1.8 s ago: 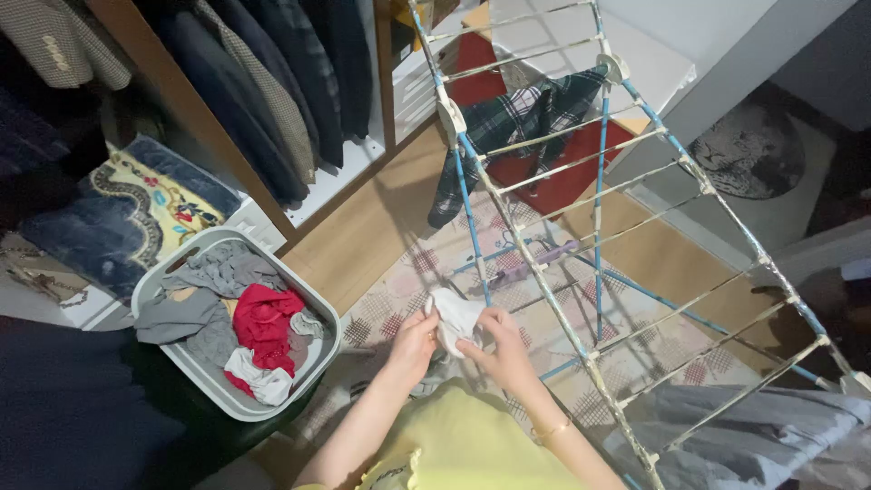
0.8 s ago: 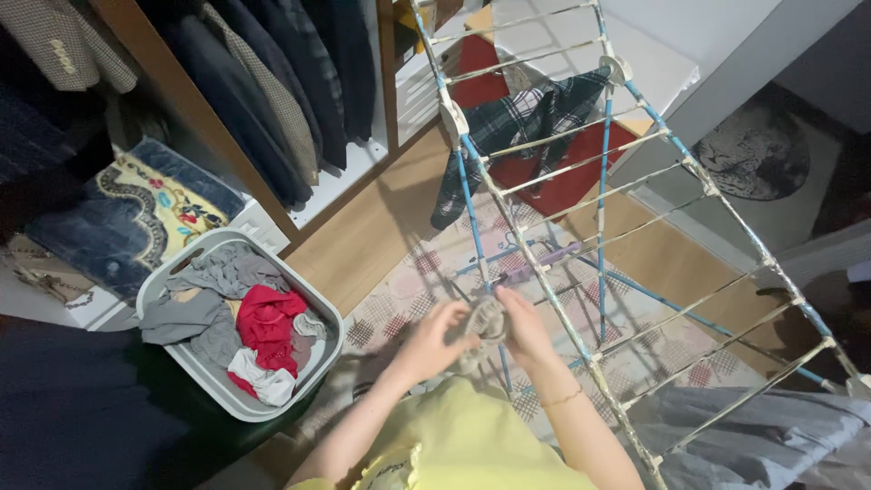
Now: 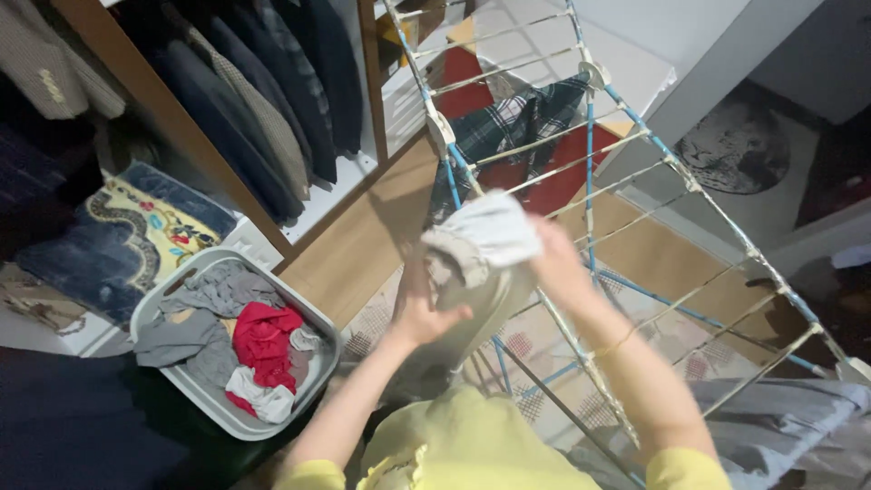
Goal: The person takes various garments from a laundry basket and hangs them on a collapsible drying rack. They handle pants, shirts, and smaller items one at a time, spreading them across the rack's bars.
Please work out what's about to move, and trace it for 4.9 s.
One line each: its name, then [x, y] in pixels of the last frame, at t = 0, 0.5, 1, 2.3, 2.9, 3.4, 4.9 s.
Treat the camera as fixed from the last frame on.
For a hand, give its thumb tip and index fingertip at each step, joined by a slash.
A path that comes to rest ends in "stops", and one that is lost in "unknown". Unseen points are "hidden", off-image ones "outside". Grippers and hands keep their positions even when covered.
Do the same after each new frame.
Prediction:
light grey pants: [470, 279] [432, 239] [446, 316] [440, 341] [475, 392] [498, 424] outside
left hand: [475, 309]/[426, 239] [456, 296]/[456, 289] [421, 238]/[430, 234] [437, 338]/[455, 321] [451, 383]/[478, 370] [481, 403]/[512, 381] outside
right hand: [513, 243]/[500, 231] [465, 201]/[458, 143] [496, 355]/[480, 323] [445, 369]/[458, 352] [505, 423]/[527, 415] outside/[494, 487] outside

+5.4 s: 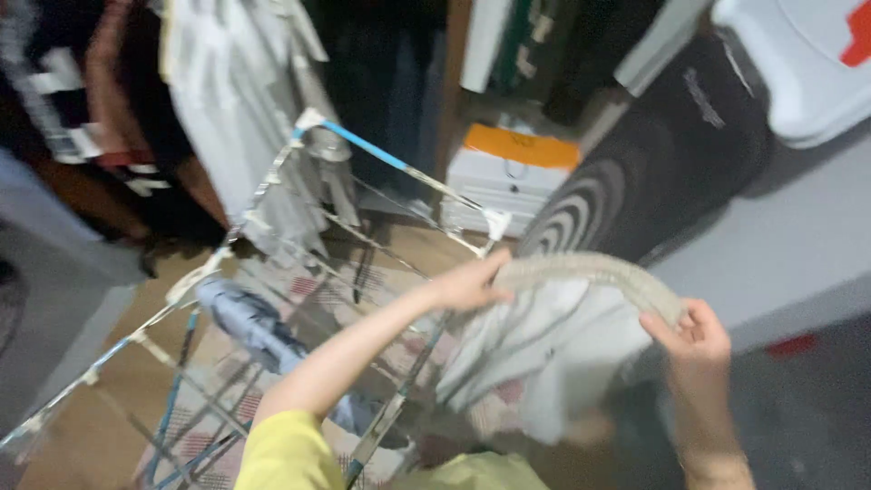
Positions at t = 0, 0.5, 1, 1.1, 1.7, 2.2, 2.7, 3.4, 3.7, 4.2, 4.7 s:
light grey pants: [558, 333] [571, 204] [508, 120] [498, 102] [398, 212] [399, 234] [394, 232] [398, 216] [371, 188] [385, 189] [372, 226]
left hand: [512, 296]/[511, 270] [511, 135]/[519, 116] [449, 54]/[447, 42] [434, 37]/[429, 31] [302, 201]/[303, 203] [328, 235]/[317, 238] [323, 255]/[315, 248] [335, 155]/[325, 159] [242, 112]/[243, 126] [292, 220]/[277, 215] [310, 254]/[296, 248]
right hand: [644, 318]/[655, 303] [653, 181]/[669, 171] [587, 94]/[593, 72] [575, 77]/[581, 60] [388, 267]/[382, 257] [394, 304]/[387, 306] [389, 316]/[384, 315] [482, 225]/[483, 221] [479, 236]/[481, 237] [450, 245]/[446, 242] [465, 222]/[471, 212]

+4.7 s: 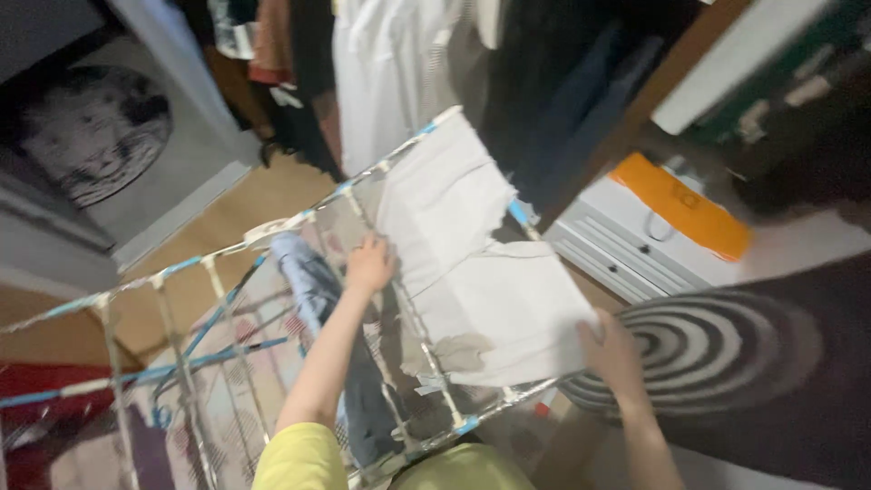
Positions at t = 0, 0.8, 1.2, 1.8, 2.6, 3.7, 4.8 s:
light grey pants: [470, 265] [485, 273] [514, 270] [524, 294] [506, 292] [493, 279] hidden
left hand: [394, 257]/[384, 243] [586, 387]/[575, 360] [597, 355]/[593, 354] [629, 414]/[626, 410] [599, 406]/[595, 398] [545, 403]/[543, 387] outside
right hand: [578, 324]/[590, 310] [556, 254]/[546, 238] [565, 227]/[565, 230] [552, 183]/[551, 182] [630, 321]/[630, 319] [450, 149]/[446, 124] outside

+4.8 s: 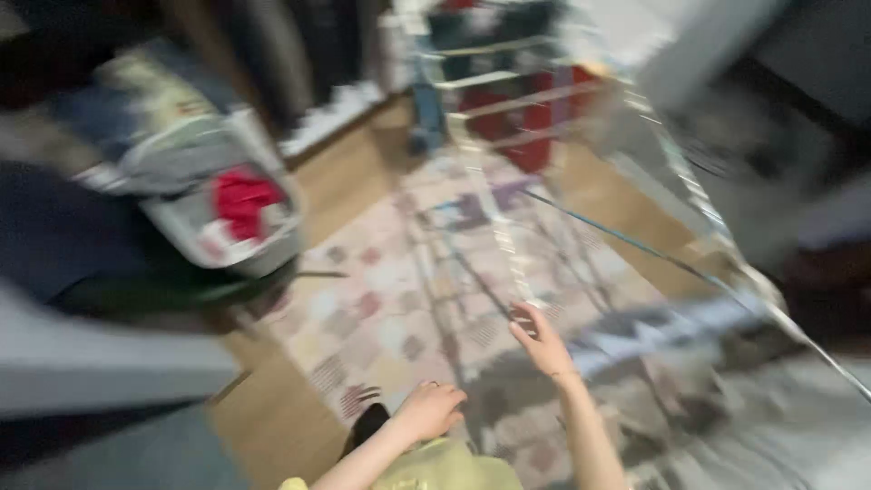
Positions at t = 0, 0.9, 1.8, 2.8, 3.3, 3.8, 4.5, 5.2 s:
red shirt: [242, 201] [242, 201] [248, 200] [111, 44] [235, 2] [411, 52] [290, 62] [315, 146]
left hand: [457, 419]/[463, 401] [274, 264]/[274, 259] [240, 202]/[234, 199] [121, 61]/[116, 43] [208, 56]/[214, 32] [275, 1]/outside outside [271, 98]/[296, 93]
right hand: [507, 331]/[507, 309] [325, 226]/[326, 224] [275, 172]/[280, 176] outside outside [693, 6]/[678, 2] [364, 79]/[386, 45] [378, 191]/[392, 171]

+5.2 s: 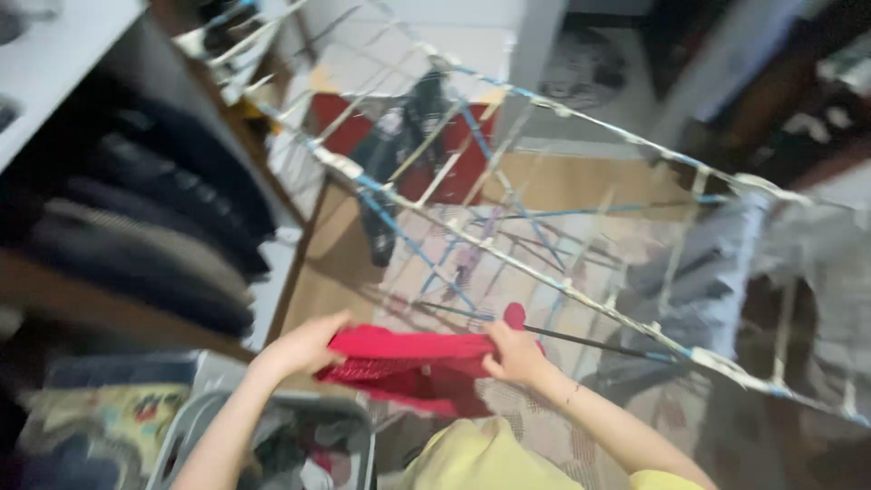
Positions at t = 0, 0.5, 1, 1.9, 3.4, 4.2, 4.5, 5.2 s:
red shirt: [412, 365] [385, 257] [464, 406] [483, 329] [437, 214] [397, 148] [405, 170] [403, 158]
left hand: [341, 358]/[353, 331] [286, 285]/[306, 272] unknown
right hand: [487, 353]/[484, 325] [516, 251]/[513, 227] [535, 437]/[534, 433] [505, 320]/[504, 298] [450, 177]/[443, 156] [421, 104]/[413, 96] [429, 123]/[428, 124] [437, 79]/[432, 78]

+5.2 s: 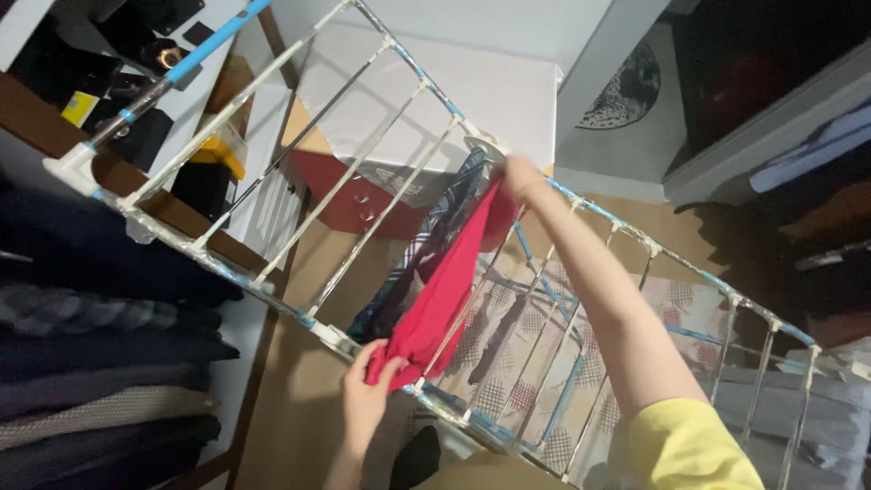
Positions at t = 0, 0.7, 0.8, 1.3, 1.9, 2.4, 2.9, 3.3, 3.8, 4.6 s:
red shirt: [446, 293] [504, 305] [491, 315] [482, 314] [486, 310] [473, 283] [493, 286] [485, 264] stops
left hand: [397, 360]/[390, 345] [447, 417]/[443, 392] [463, 407]/[454, 386] [486, 411]/[479, 409] [448, 373]/[441, 356] [469, 377]/[465, 356] [463, 387]/[442, 355] outside outside outside
right hand: [503, 186]/[495, 182] [612, 180]/[611, 177] [578, 207]/[578, 204] [558, 266]/[558, 260] [537, 212]/[538, 206] [528, 207]/[544, 186] [527, 247]/[544, 226] [543, 393]/[539, 376] outside outside

